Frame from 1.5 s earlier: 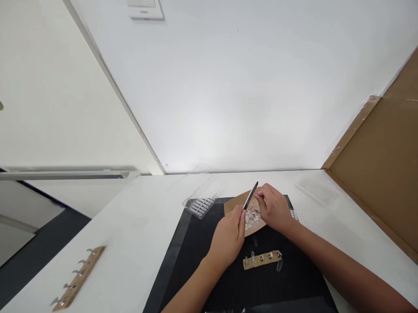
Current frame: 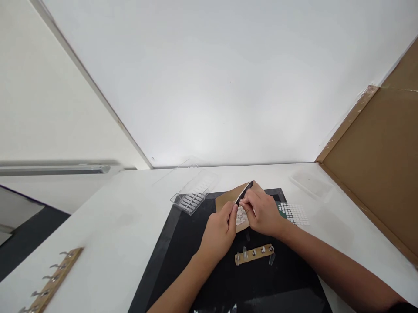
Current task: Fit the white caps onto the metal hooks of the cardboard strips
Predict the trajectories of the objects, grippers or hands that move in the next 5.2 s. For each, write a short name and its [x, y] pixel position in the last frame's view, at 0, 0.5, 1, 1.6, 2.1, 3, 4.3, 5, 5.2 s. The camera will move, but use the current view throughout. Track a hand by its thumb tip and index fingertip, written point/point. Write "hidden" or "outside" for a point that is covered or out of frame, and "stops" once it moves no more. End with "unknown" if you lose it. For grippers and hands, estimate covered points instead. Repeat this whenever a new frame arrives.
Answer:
black nail file: [242, 195] [239, 193] [238, 193] [238, 196] [239, 195] [239, 193] [217, 189] [211, 195] [211, 197]
clear nail tip: [241, 201] [243, 191] [241, 193] [242, 193] [243, 191] [240, 198] [256, 210] [265, 207] [265, 210]
left hand: [237, 207]/[236, 219] [235, 208]/[232, 222] [234, 207]/[231, 221] [235, 209]/[232, 223] [235, 209]/[232, 222] [234, 208]/[233, 221] [214, 197]/[213, 192] [212, 202]/[212, 197] [212, 202]/[210, 199]
right hand: [244, 200]/[247, 207] [246, 194]/[249, 200] [244, 194]/[248, 201] [244, 193]/[248, 200] [244, 192]/[249, 199] [243, 196]/[247, 203] [259, 209]/[264, 216] [268, 209]/[272, 215] [269, 211]/[272, 217]

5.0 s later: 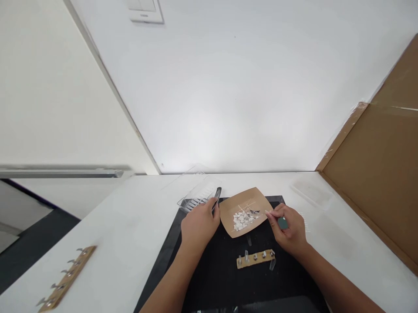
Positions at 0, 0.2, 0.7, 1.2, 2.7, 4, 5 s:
clear nail tip: [266, 212] [267, 215] [266, 216] [259, 233] [259, 239] [256, 253] [256, 257]
left hand: [216, 206]/[216, 202] [216, 207]/[215, 204] [213, 207]/[210, 212] [259, 229]/[260, 235] [260, 238]/[251, 232] [253, 236]/[249, 244] [252, 233]/[248, 241]
right hand: [270, 214]/[273, 220] [270, 216]/[273, 222] [269, 219]/[274, 225] [261, 233]/[266, 245] [254, 248]/[264, 242] [254, 270]/[261, 253] [255, 271]/[259, 262]

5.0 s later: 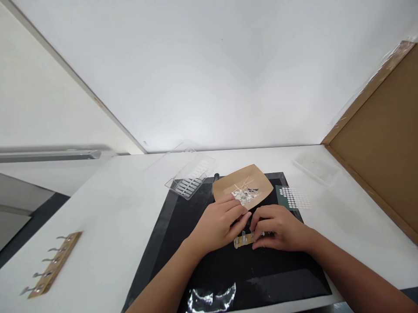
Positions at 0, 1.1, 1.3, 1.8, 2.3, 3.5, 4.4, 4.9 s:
brown strip with metal pegs: [253, 237] [253, 238] [253, 237] [253, 239] [254, 240] [255, 245] stops
left hand: [248, 214]/[244, 222] [248, 213]/[243, 221] [247, 212]/[242, 221] [246, 210]/[240, 220] [246, 211]/[240, 219] [250, 228]/[248, 220] [251, 209]/[254, 210] [254, 212]/[256, 211]
right hand: [252, 250]/[257, 241] [250, 257]/[256, 241] [244, 259]/[246, 233] [242, 249]/[246, 242] [245, 250]/[246, 237] [265, 207]/[259, 203] [256, 219]/[255, 212] [257, 210]/[257, 212]

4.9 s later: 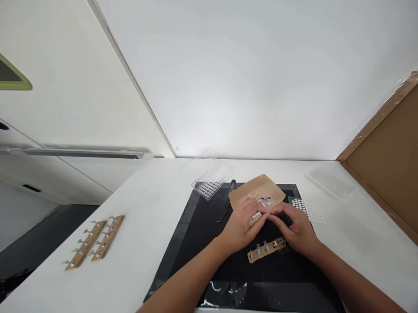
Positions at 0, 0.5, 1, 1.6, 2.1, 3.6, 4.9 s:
black nail file: [227, 200] [231, 187] [232, 189] [242, 183] [259, 190] stops
clear nail tip: [268, 213] [272, 205] [275, 203] [272, 199] [265, 191] [262, 190] [261, 189]
left hand: [268, 215]/[269, 214] [224, 191]/[223, 194] [227, 203]/[225, 207] [239, 191]/[242, 184] [254, 200]/[262, 196] [254, 201]/[259, 201] [255, 202]/[260, 202]
right hand: [270, 215]/[269, 217] [278, 209]/[276, 210] [278, 207]/[276, 207] [275, 201]/[276, 206] [268, 192]/[269, 200] [265, 190]/[266, 198] [264, 191]/[266, 200]

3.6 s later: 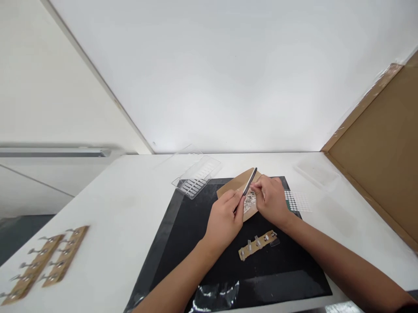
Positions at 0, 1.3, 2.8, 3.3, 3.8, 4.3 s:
black nail file: [248, 185] [248, 185] [249, 185] [250, 187] [238, 183] [214, 185]
clear nail tip: [251, 186] [250, 185] [250, 189] [251, 190] [252, 187] [252, 196]
left hand: [243, 198]/[249, 197] [244, 199]/[250, 198] [244, 199]/[249, 199] [245, 200]/[251, 200] [235, 192]/[239, 188] [211, 193]/[213, 186]
right hand: [254, 186]/[255, 194] [253, 186]/[256, 195] [253, 188]/[253, 195] [255, 187]/[256, 195] [255, 186]/[256, 192] [258, 194]/[256, 201]

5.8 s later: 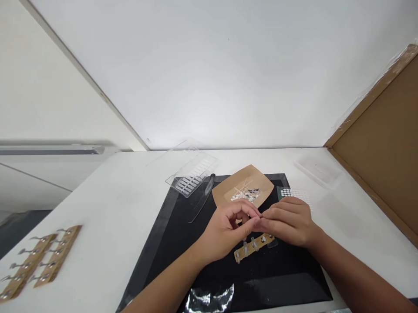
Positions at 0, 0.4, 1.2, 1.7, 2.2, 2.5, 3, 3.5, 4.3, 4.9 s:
left hand: [261, 218]/[258, 223] [265, 218]/[259, 222] [263, 217]/[253, 220] [258, 220]/[258, 223] [260, 226]/[259, 230] [261, 226]/[258, 228] stops
right hand: [258, 223]/[264, 229] [255, 223]/[262, 217] [255, 233]/[256, 216] [272, 242]/[267, 227] [277, 250]/[268, 234] [274, 251]/[267, 235] [274, 249]/[271, 238] [278, 255]/[264, 229] [270, 238]/[272, 236] [270, 234]/[281, 241]

